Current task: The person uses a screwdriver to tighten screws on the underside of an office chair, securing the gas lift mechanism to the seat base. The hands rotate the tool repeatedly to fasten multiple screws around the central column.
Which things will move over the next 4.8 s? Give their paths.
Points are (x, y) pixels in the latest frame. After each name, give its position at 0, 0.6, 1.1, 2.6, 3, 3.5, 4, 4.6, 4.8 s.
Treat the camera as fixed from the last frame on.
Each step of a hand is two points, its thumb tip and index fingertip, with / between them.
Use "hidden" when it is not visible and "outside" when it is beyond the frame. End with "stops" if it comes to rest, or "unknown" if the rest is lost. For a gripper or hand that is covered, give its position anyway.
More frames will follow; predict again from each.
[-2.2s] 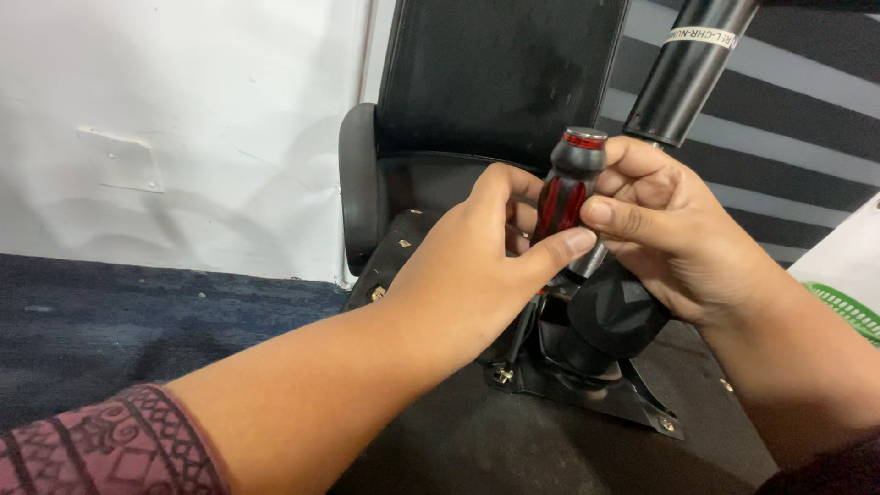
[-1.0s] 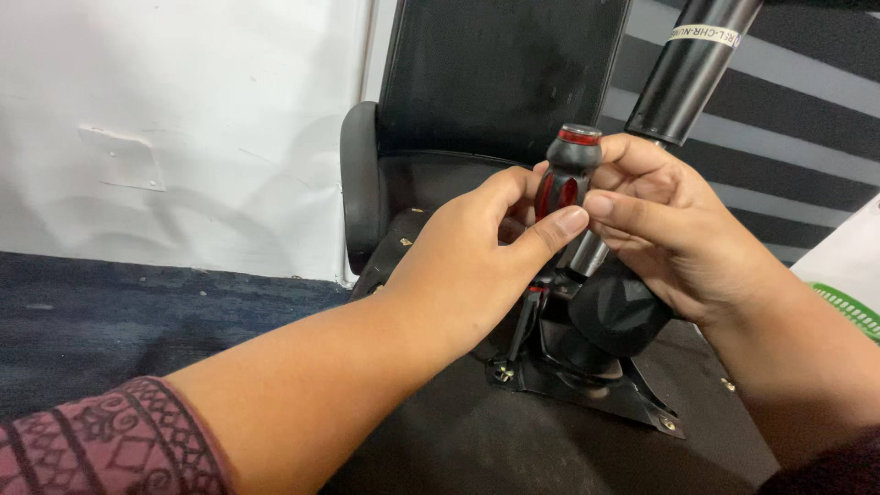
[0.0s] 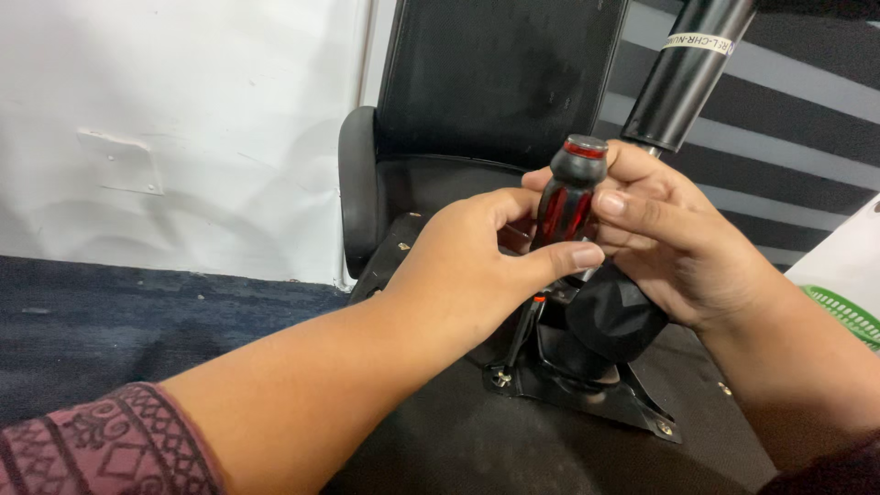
left hand: (590, 263)/(562, 244) (556, 222)/(558, 202) (572, 246)/(545, 209) (572, 256)/(535, 178) (554, 250)/(528, 171) (576, 260)/(543, 195) (571, 256)/(538, 183) (560, 249)/(540, 170) (579, 256)/(543, 171)
right hand: (606, 198)/(557, 174) (593, 194)/(554, 165) (597, 201)/(562, 175) (583, 212)/(539, 181) (581, 214)/(546, 176) (584, 211)/(548, 180) (588, 211)/(551, 185) (592, 209)/(556, 176) (582, 216)/(550, 168)

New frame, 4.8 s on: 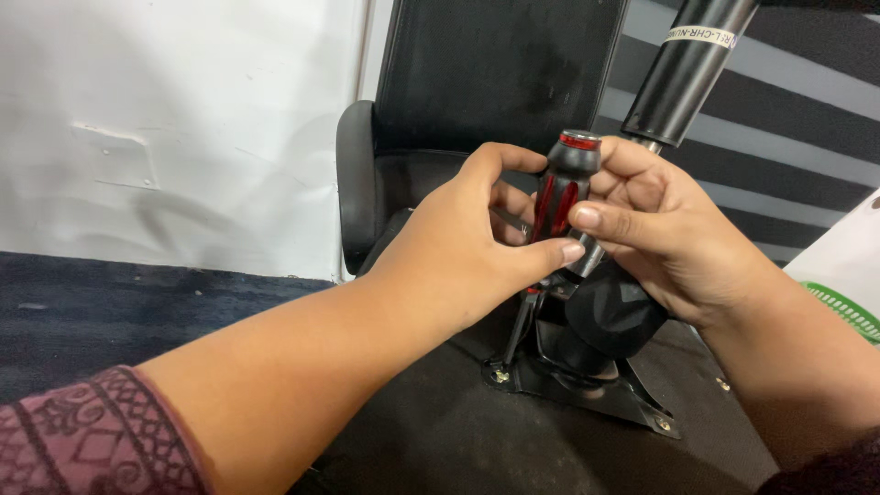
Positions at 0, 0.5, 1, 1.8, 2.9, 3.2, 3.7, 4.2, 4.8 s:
red and black screwdriver: (550, 231) (544, 227) (555, 231) (544, 234) (524, 236) (526, 234) (524, 235) (532, 236) (531, 237)
left hand: (581, 251)/(545, 166) (548, 243)/(530, 162) (555, 244)/(535, 173) (536, 219)/(516, 156) (543, 140)/(533, 131) (538, 130)/(549, 127) (551, 134)/(554, 129) (565, 142)/(563, 134) (557, 135)/(559, 106)
right hand: (584, 210)/(552, 163) (583, 201)/(561, 162) (598, 193)/(552, 172) (579, 190)/(529, 166) (552, 203)/(511, 198) (544, 204)/(503, 202) (555, 207)/(509, 201) (567, 201)/(512, 197) (561, 207)/(516, 204)

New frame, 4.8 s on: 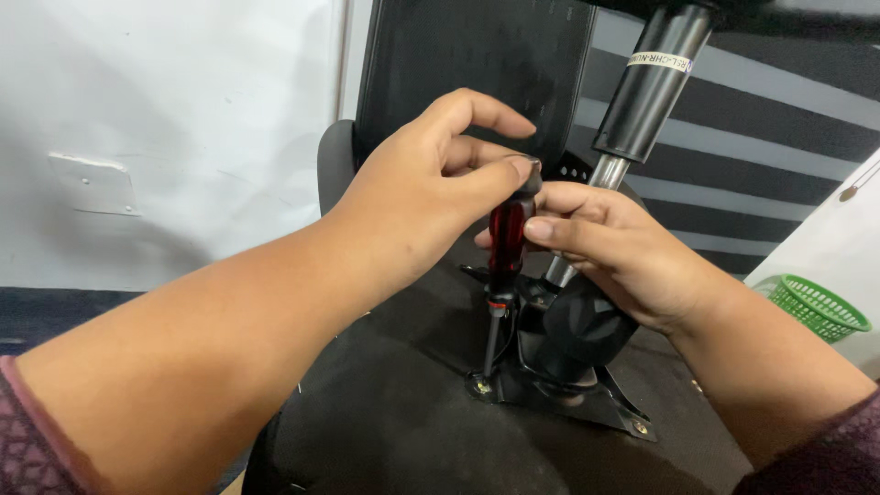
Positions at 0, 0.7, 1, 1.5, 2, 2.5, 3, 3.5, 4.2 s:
red and black screwdriver: (506, 253) (496, 254) (502, 251) (504, 255) (505, 258) (500, 258) (489, 259) (504, 259) (506, 258)
left hand: (525, 160)/(529, 131) (518, 174)/(512, 165) (524, 163)/(524, 148) (534, 178)/(524, 158) (543, 170)/(526, 145) (534, 171)/(519, 154) (536, 171)/(496, 170) (530, 162)/(536, 158) (525, 171)/(529, 158)
right hand: (533, 224)/(493, 221) (517, 238)/(491, 229) (524, 230)/(489, 224) (530, 228)/(490, 225) (520, 244)/(488, 232) (514, 244)/(485, 237) (523, 245)/(486, 233) (520, 241)/(482, 228) (520, 246)/(480, 227)

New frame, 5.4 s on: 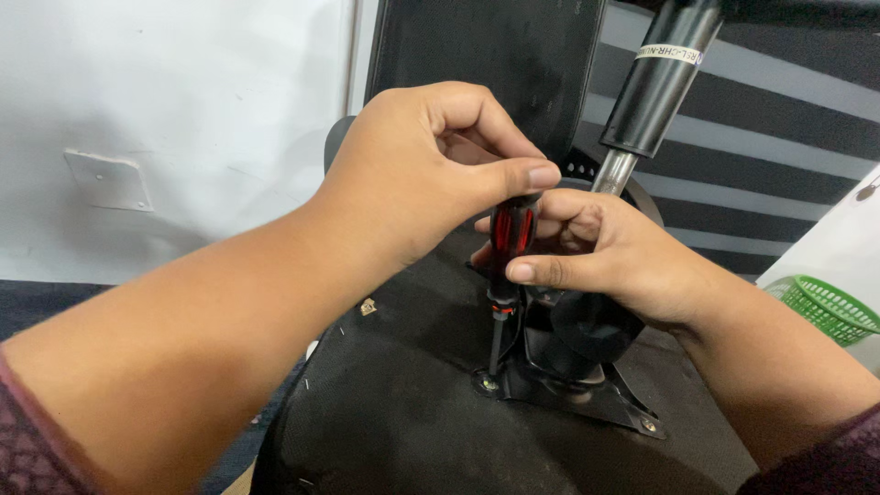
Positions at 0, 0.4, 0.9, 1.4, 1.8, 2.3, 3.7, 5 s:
left hand: (545, 172)/(528, 168) (554, 166)/(572, 154) (540, 165)/(550, 129) (564, 177)/(525, 172) (564, 178)/(543, 174) (543, 180)/(535, 178) (542, 184)/(549, 170) (555, 186)/(537, 173)
right hand: (517, 269)/(485, 231) (520, 275)/(495, 245) (523, 262)/(495, 237) (517, 273)/(485, 248) (518, 284)/(497, 255) (553, 222)/(500, 231) (507, 312)/(498, 265) (516, 279)/(481, 256)

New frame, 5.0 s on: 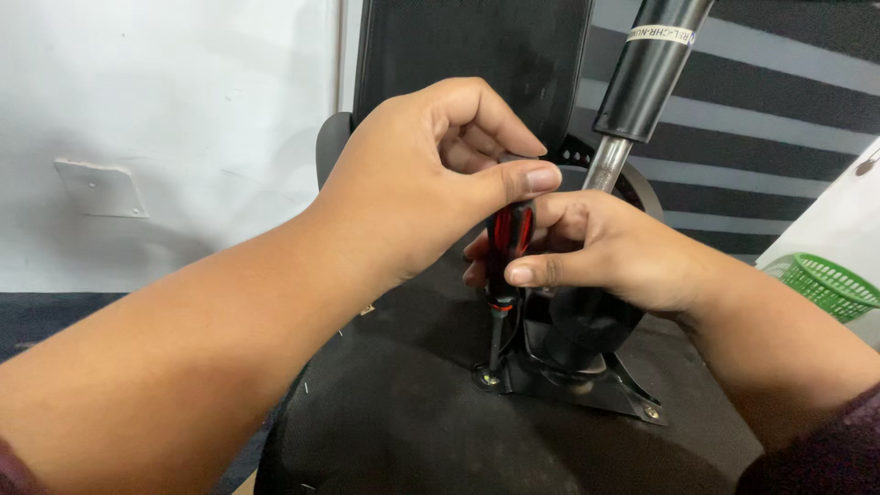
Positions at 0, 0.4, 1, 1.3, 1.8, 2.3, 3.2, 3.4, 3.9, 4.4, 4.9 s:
left hand: (545, 174)/(526, 161) (541, 172)/(551, 155) (521, 158)/(505, 153) (517, 162)/(516, 147) (524, 160)/(503, 149) (538, 167)/(531, 152) (510, 162)/(547, 148) (539, 171)/(541, 162) (540, 169)/(553, 165) (532, 166)/(560, 110) (540, 170)/(517, 157)
right hand: (510, 272)/(474, 249) (503, 291)/(496, 250) (502, 269)/(483, 246) (506, 260)/(473, 246) (504, 262)/(477, 243) (499, 280)/(493, 253) (507, 272)/(505, 253) (498, 284)/(503, 254) (507, 278)/(485, 255) (502, 290)/(499, 261) (510, 276)/(486, 255)

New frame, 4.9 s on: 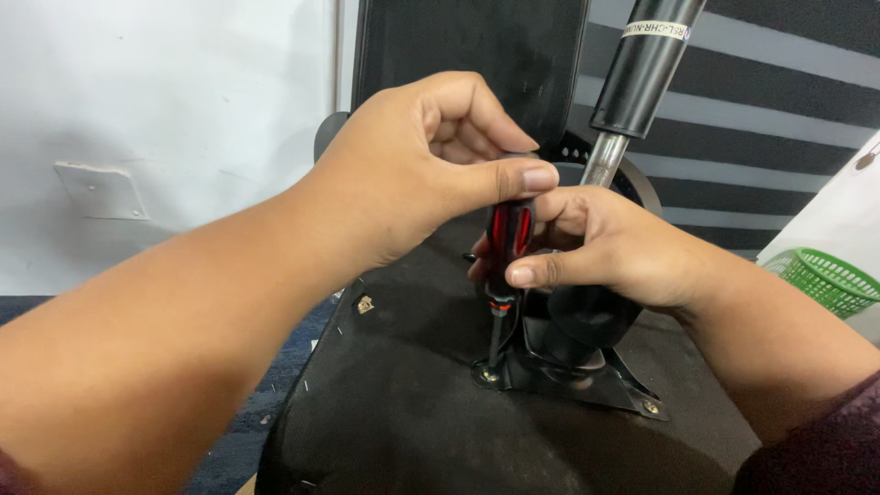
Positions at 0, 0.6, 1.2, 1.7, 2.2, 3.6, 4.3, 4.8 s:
left hand: (542, 171)/(519, 158) (525, 186)/(511, 174) (514, 162)/(525, 155) (508, 181)/(517, 160) (520, 187)/(548, 170) (488, 391)/(472, 382) (491, 389)/(482, 376) (498, 384)/(486, 352)
right hand: (512, 276)/(488, 255) (502, 291)/(492, 251) (503, 264)/(486, 234) (510, 263)/(481, 247) (509, 289)/(498, 257) (500, 307)/(495, 266) (507, 261)/(482, 189) (529, 203)/(510, 131)

